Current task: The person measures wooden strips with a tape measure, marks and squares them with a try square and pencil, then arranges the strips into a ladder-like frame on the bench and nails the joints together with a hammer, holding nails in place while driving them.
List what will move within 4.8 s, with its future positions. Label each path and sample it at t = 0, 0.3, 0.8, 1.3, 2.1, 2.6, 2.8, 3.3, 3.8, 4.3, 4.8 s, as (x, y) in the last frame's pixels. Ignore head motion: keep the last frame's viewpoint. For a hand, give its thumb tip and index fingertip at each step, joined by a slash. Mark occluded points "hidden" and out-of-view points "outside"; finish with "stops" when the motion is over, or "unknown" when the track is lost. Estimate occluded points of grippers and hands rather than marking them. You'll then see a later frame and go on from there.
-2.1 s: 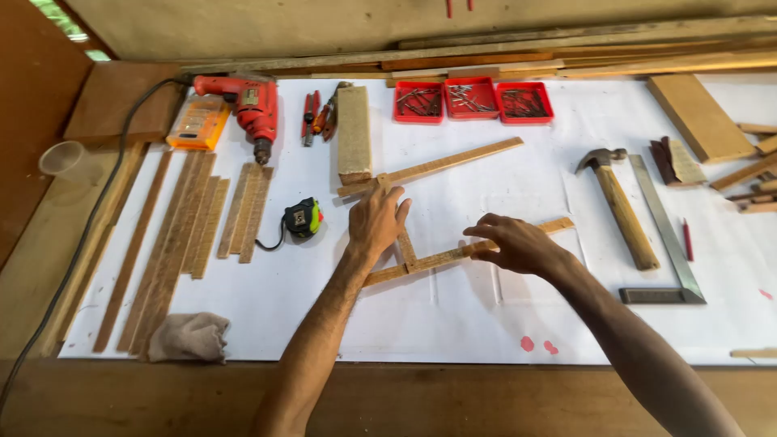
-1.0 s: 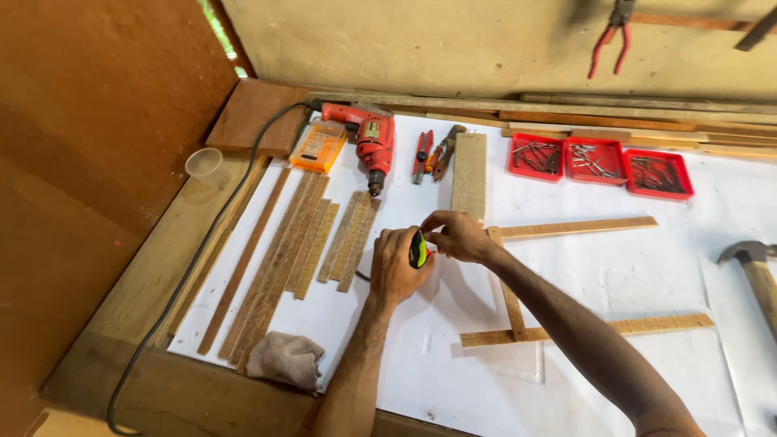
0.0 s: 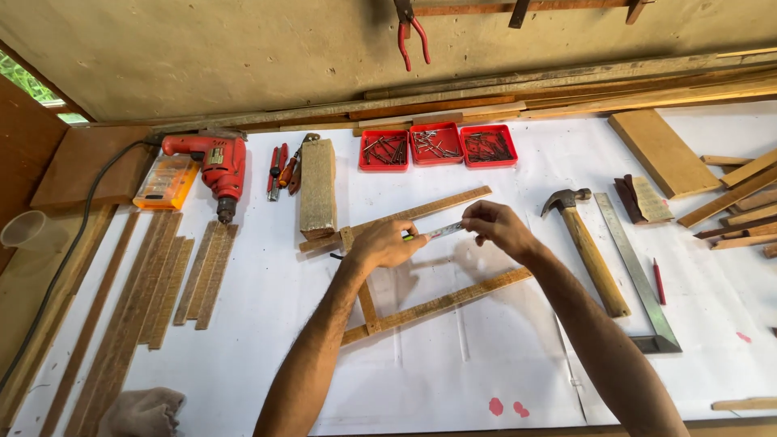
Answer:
black and green tape measure: (404, 237) (398, 217) (410, 210) (411, 217) (416, 238) (418, 241) (420, 242) (421, 243) (419, 246) (495, 256) (568, 290)
left hand: (425, 241)/(413, 245) (417, 211)/(409, 214) (427, 204)/(412, 210) (419, 218)/(410, 217) (420, 217)/(414, 218) (422, 220)/(414, 219) (423, 223)/(414, 219) (424, 226)/(414, 222) (424, 225)/(418, 221) (514, 229)/(507, 230) (589, 265)/(579, 269)
right hand: (465, 223)/(463, 223) (484, 187)/(482, 186) (488, 184)/(488, 184) (483, 187)/(485, 184) (481, 191)/(480, 187) (481, 192)/(480, 189) (480, 193)/(479, 189) (480, 194)/(478, 190) (527, 203)/(525, 192) (634, 255)/(637, 251) (659, 277)/(664, 282)

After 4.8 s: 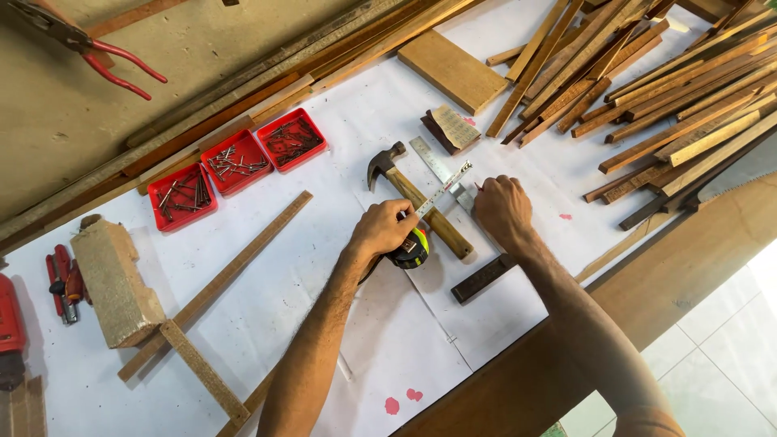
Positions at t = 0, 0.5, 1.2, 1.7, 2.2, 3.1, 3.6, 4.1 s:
black and green tape measure: (408, 248) (287, 257) (225, 274) (228, 275) (227, 273) (224, 272) (221, 270) (216, 277)
red pencil: (478, 187) (372, 164) (305, 180) (306, 186) (296, 183) (294, 194) stops
left hand: (415, 215)/(411, 221) (295, 224)/(296, 232) (230, 250)/(235, 254) (229, 252)/(233, 254) (227, 251)/(233, 253) (226, 250)/(233, 251) (222, 245)/(226, 245) (216, 250)/(219, 253)
right hand: (481, 191)/(487, 192) (355, 166)/(364, 164) (288, 189)/(297, 193) (288, 196)/(300, 198) (278, 194)/(294, 196) (279, 205)/(290, 195) (279, 205)/(279, 189) (279, 204)/(280, 189)

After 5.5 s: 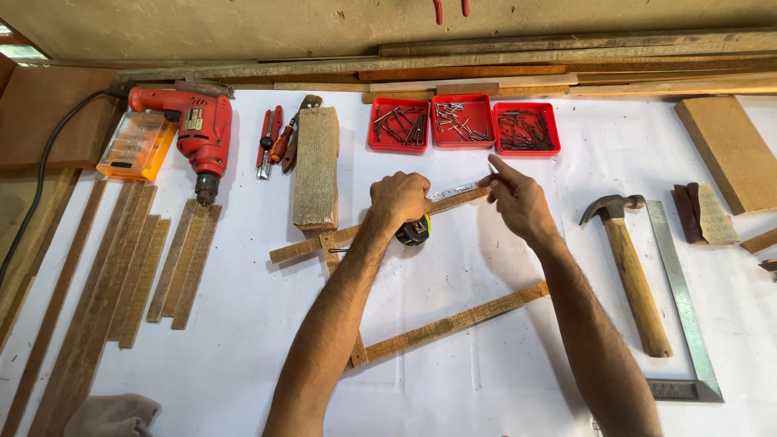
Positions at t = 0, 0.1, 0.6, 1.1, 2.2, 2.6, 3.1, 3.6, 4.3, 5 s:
black and green tape measure: (413, 229) (413, 229) (415, 231) (414, 232) (416, 225) (513, 231) (638, 265) (746, 285) (754, 304) (754, 304)
red pencil: (497, 176) (489, 183) (479, 187) (472, 192) (519, 179) (544, 225) hidden hidden (732, 278) outside
metal try square: (686, 318) (686, 318) (686, 318) (686, 318) (686, 318) (686, 318) (686, 318) (686, 318) (686, 318) (733, 279)
left hand: (428, 206)/(423, 205) (428, 206)/(421, 206) (430, 205)/(421, 206) (429, 205)/(420, 208) (430, 200)/(425, 200) (522, 201)/(505, 199) (667, 247)/(641, 245) (736, 292)/(718, 271) (694, 304)/(695, 290) (697, 413)/(683, 345)
right hand: (495, 179)/(494, 152) (479, 185)/(476, 168) (457, 187)/(454, 183) (454, 198)/(456, 196) (496, 173)/(486, 176) (519, 239)/(529, 234) (633, 279)/(663, 277) (737, 284)/outside (691, 286)/(709, 290) (716, 287)/(750, 295)

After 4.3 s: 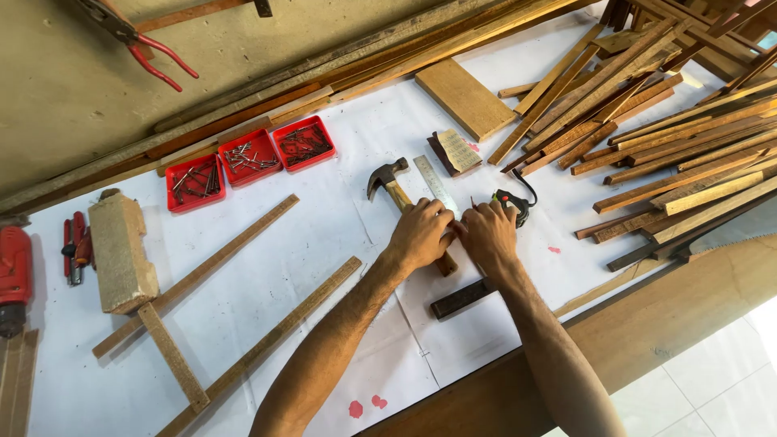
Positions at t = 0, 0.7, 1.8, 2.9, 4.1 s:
red pencil: (474, 204) (498, 193) (273, 229) (254, 205) (256, 224)
metal try square: (450, 211) (467, 205) (251, 240) (260, 275) (263, 277)
left hand: (451, 236)/(448, 225) (464, 322)/(447, 272) (192, 243)/(175, 220) (225, 260)/(215, 236) (229, 260)/(216, 238)
right hand: (452, 223)/(467, 220) (458, 217)/(485, 211) (247, 252)/(254, 231) (245, 230)/(243, 188) (241, 231)/(247, 227)

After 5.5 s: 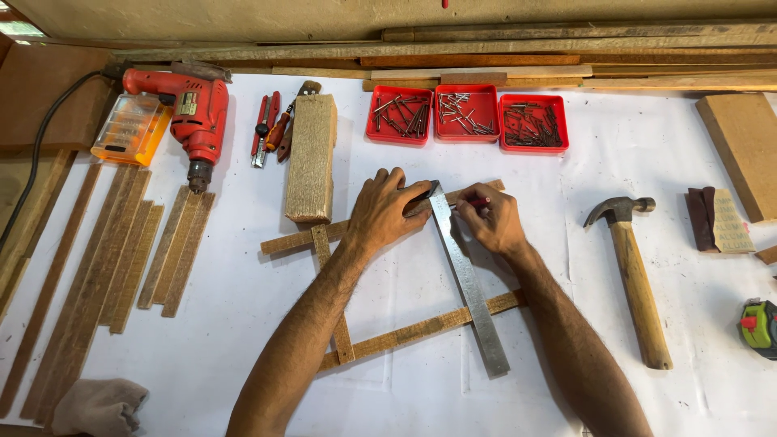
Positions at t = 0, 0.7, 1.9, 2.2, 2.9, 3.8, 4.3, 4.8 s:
red pencil: (478, 203) (473, 209) (751, 275) (757, 263) (742, 246) (716, 302) (703, 271) (698, 246)
metal try square: (456, 252) (464, 217) (691, 278) (695, 267) (679, 266) (661, 312) (649, 285) (644, 242)
claw hammer with wooden handle: (635, 278) (635, 278) (630, 275) (608, 256) (623, 209) (653, 179) (651, 146) (651, 146)
left hand: (427, 214)/(426, 187) (443, 225)/(423, 176) (661, 258)/(662, 210) (642, 209)/(635, 184) (677, 154)/(673, 141) (685, 276)/(678, 246) (683, 227)/(688, 204) (659, 246)/(675, 215)
right hand: (465, 200)/(463, 200) (446, 237)/(467, 229) (743, 278)/(773, 286) (757, 260)/outside (749, 252)/(770, 254) (723, 327)/(738, 324) (716, 282)/(729, 282) (690, 271)/(715, 270)

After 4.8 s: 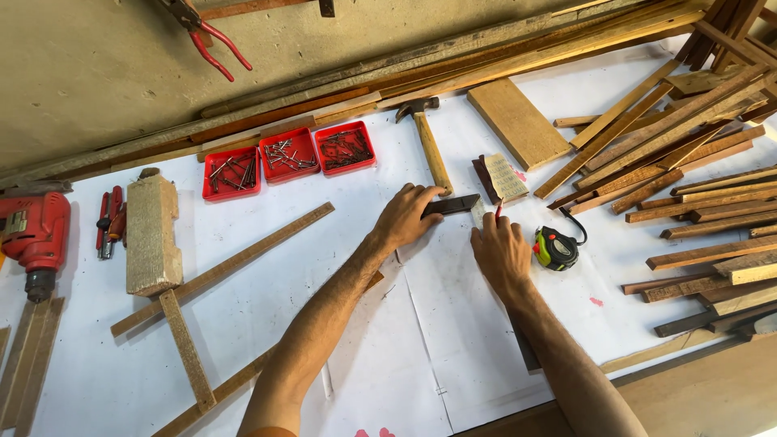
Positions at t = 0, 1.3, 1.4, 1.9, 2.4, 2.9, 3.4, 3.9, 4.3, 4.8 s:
red pencil: (498, 212) (472, 229) stops
metal try square: (483, 225) (505, 211) stops
short wooden strip: (16, 364) (16, 364) (16, 364) (16, 364) (16, 364) outside outside (213, 281) (329, 262) (313, 276)
left hand: (443, 221)/(442, 192) (298, 262)/(290, 250) (242, 276)/(234, 264) outside outside outside outside (153, 292)/(171, 279) (271, 249)/(264, 228) (274, 247)/(271, 232)
right hand: (472, 233)/(489, 226) (324, 269)/(319, 256) (269, 281)/(264, 269) (65, 355)/(58, 347) (6, 350)/outside outside outside (202, 292)/(206, 282) (317, 263)/(321, 244) (301, 262)/(302, 258)

